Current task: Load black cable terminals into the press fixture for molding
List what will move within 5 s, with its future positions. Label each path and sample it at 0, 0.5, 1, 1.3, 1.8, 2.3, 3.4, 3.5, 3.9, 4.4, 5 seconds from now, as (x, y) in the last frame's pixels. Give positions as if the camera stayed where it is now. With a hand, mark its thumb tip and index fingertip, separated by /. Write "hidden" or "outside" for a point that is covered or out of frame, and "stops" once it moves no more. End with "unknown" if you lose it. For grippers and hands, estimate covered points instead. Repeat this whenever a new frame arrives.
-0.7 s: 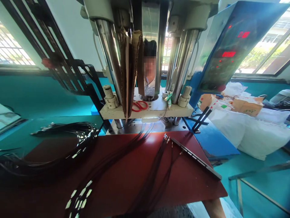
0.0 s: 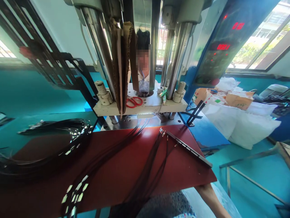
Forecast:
black cable bundle with metal terminals: (147, 171) (147, 171) (136, 183) (150, 196) (147, 197) (150, 207) (143, 209) (142, 210) (142, 211) (140, 216) (139, 213)
slotted metal fixture bar: (188, 148) (188, 148) (188, 148) (188, 148) (188, 148) (188, 148) (169, 147) (165, 146) (167, 146) (163, 147) (164, 147)

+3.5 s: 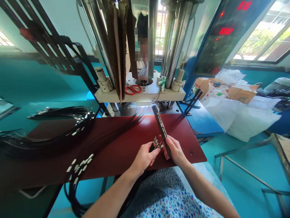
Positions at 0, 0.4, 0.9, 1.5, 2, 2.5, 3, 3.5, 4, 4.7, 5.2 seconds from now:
black cable bundle with metal terminals: (140, 179) (138, 181) (137, 184) (137, 182) (136, 182) (135, 183) (137, 182) (137, 183) (137, 183) (137, 181) (138, 179)
slotted metal fixture bar: (162, 131) (164, 131) (160, 132) (161, 131) (156, 134) stops
left hand: (161, 148)/(158, 151) (161, 144)/(161, 150) (163, 149)/(163, 150) (161, 141)/(160, 146) (160, 143)/(159, 149) (148, 136)/(150, 141) (157, 143)/(153, 145) (156, 140)/(154, 142) (152, 139)/(149, 141) (154, 138)/(151, 142) (150, 134)/(147, 138)
right hand: (167, 139)/(161, 139) (168, 138)/(161, 139) (165, 139)/(159, 142) (166, 139)/(161, 135) (162, 141)/(157, 134) (162, 141)/(159, 134) (162, 142)/(158, 135) (160, 141)/(156, 135) (162, 142)/(157, 135) (159, 143)/(155, 136) (161, 142)/(157, 135)

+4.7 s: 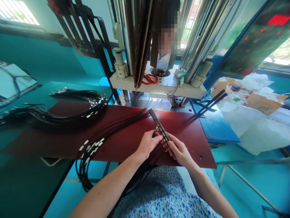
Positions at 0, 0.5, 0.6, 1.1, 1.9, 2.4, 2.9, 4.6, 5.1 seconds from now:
black cable bundle with metal terminals: (140, 172) (140, 171) (141, 171) (138, 170) (137, 168) (137, 166) (135, 166) (144, 126) (144, 126)
left hand: (165, 135)/(161, 139) (161, 130)/(157, 134) (162, 131)/(159, 135) (158, 129)/(155, 134) (157, 129)/(155, 132) (147, 123)/(146, 126) (151, 127)/(150, 131) (148, 112)/(146, 108) (148, 113)/(146, 107)

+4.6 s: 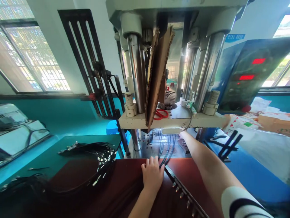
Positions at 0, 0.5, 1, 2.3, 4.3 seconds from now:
black cable bundle with white labels: (130, 191) (130, 193) (145, 205) outside hidden
slotted metal fixture bar: hidden hidden (169, 132) (217, 178) (210, 181)
left hand: (161, 164)/(158, 158) (161, 166)/(158, 156) (172, 179)/(170, 166) outside outside

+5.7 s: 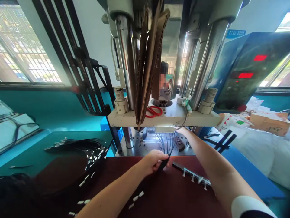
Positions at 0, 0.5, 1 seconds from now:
left hand: (171, 156)/(167, 160) (165, 151)/(161, 155) (163, 148)/(160, 150)

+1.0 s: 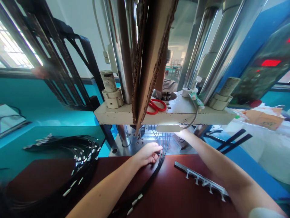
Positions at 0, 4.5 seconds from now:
left hand: (165, 147)/(161, 150) (149, 132)/(153, 126)

